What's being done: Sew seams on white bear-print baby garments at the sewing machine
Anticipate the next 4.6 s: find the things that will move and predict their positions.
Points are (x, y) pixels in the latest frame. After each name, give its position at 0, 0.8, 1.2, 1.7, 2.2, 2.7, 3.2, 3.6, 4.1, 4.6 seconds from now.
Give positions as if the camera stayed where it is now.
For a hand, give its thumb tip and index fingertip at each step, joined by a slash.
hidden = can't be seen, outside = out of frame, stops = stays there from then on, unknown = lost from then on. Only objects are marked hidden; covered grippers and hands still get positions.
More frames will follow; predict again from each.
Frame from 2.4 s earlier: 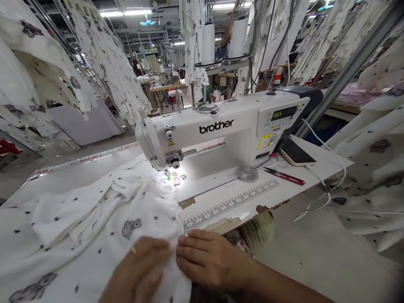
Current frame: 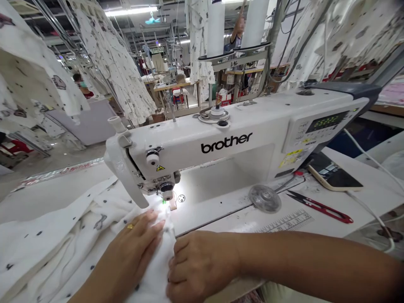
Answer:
white bear-print baby garment: (82, 244) (70, 257) (69, 252) (82, 241) (81, 242) (72, 251) (88, 232) (81, 242) (75, 245) (88, 241)
left hand: (157, 236)/(166, 225) (126, 254)/(149, 227) (156, 235)/(168, 219) (154, 206)/(157, 211) (140, 227)/(132, 241) (136, 228)/(159, 213) (139, 201)/(158, 200) (159, 238)/(163, 226) (146, 209)/(143, 225) (162, 225)/(162, 219)
right hand: (174, 287)/(184, 288) (178, 283)/(181, 287) (175, 274)/(185, 277) (169, 238)/(177, 246) (168, 235)/(175, 237) (168, 236)/(177, 240) (167, 219)/(168, 223) (171, 215)/(169, 209) (170, 219)/(174, 221) (182, 228)/(177, 233)

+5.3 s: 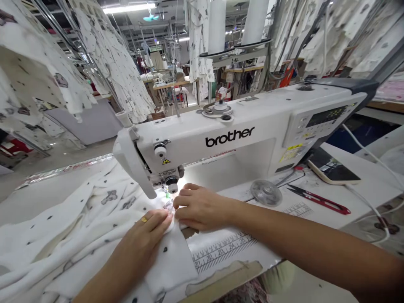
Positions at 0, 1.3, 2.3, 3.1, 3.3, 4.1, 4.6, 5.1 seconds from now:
white bear-print baby garment: (95, 231) (79, 231) (83, 227) (78, 224) (76, 223) (68, 230) (71, 227) (71, 227)
left hand: (158, 230)/(173, 220) (157, 209)/(170, 203) (161, 237)/(173, 231) (160, 221)/(171, 222) (161, 217)/(170, 219) (161, 219)/(166, 226) (168, 219)/(173, 221) (167, 223)/(173, 220)
right hand: (180, 221)/(178, 218) (176, 219)/(175, 213) (188, 280)/(175, 265) (184, 279)/(164, 249) (182, 275)/(163, 243) (180, 230)/(175, 225) (181, 231)/(185, 225) (181, 223)/(172, 219)

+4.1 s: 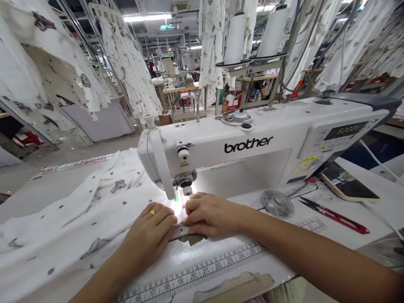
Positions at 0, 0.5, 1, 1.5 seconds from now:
left hand: (172, 221)/(176, 228) (178, 221)/(182, 224) (176, 226)/(182, 223) (169, 215)/(180, 207)
right hand: (189, 234)/(184, 228) (190, 236)/(194, 229) (191, 227)/(182, 222) (187, 225)/(180, 211)

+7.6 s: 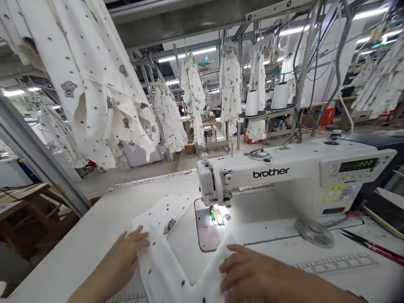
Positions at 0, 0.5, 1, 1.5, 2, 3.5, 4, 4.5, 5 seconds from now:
small white bear-print baby garment: (170, 265) (169, 248) (181, 236) (187, 235) (186, 227) (182, 223) (178, 224) (177, 225) (161, 246)
left hand: (131, 254)/(152, 243) (182, 211)/(187, 204) (203, 240)/(213, 236) (204, 243)/(218, 233) (204, 226)/(216, 223) (202, 228)/(220, 228) (200, 216)/(214, 216) (202, 217)/(215, 215) (181, 196)/(183, 196)
right hand: outside (233, 269)/(232, 265) (229, 260)/(221, 253) (226, 249)/(223, 243) (224, 237)/(223, 233) (227, 240)/(221, 233) (224, 237)/(220, 227) (225, 237)/(218, 226) (226, 234)/(220, 226)

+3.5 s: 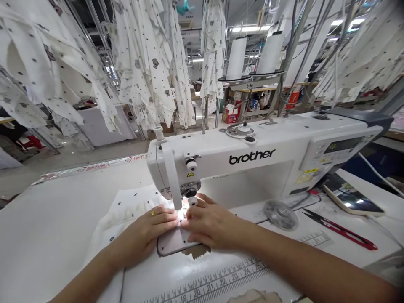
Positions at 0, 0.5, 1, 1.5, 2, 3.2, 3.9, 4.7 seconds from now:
small white bear-print baby garment: (129, 227) (125, 229) (122, 230) (106, 253) (106, 264) (119, 248) (121, 247) (119, 242)
left hand: (159, 227)/(183, 224) (160, 210)/(179, 207) (162, 211)/(179, 207) (138, 186)/(144, 184) (168, 244)/(159, 252) (166, 230)/(183, 217) (167, 220)/(183, 218) (161, 218)/(178, 210)
right hand: (189, 238)/(184, 230) (186, 236)/(184, 222) (188, 234)/(182, 221) (189, 231)/(184, 220) (187, 257)/(182, 249) (189, 236)/(185, 230) (187, 231)/(186, 218) (188, 232)/(187, 221)

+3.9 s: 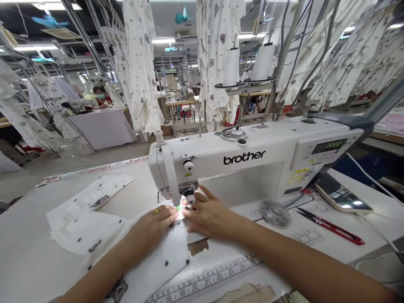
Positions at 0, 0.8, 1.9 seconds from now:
left hand: (166, 219)/(182, 217) (161, 217)/(177, 210) unknown
right hand: (186, 230)/(185, 217) (187, 230)/(186, 220) (180, 285)/(168, 263)

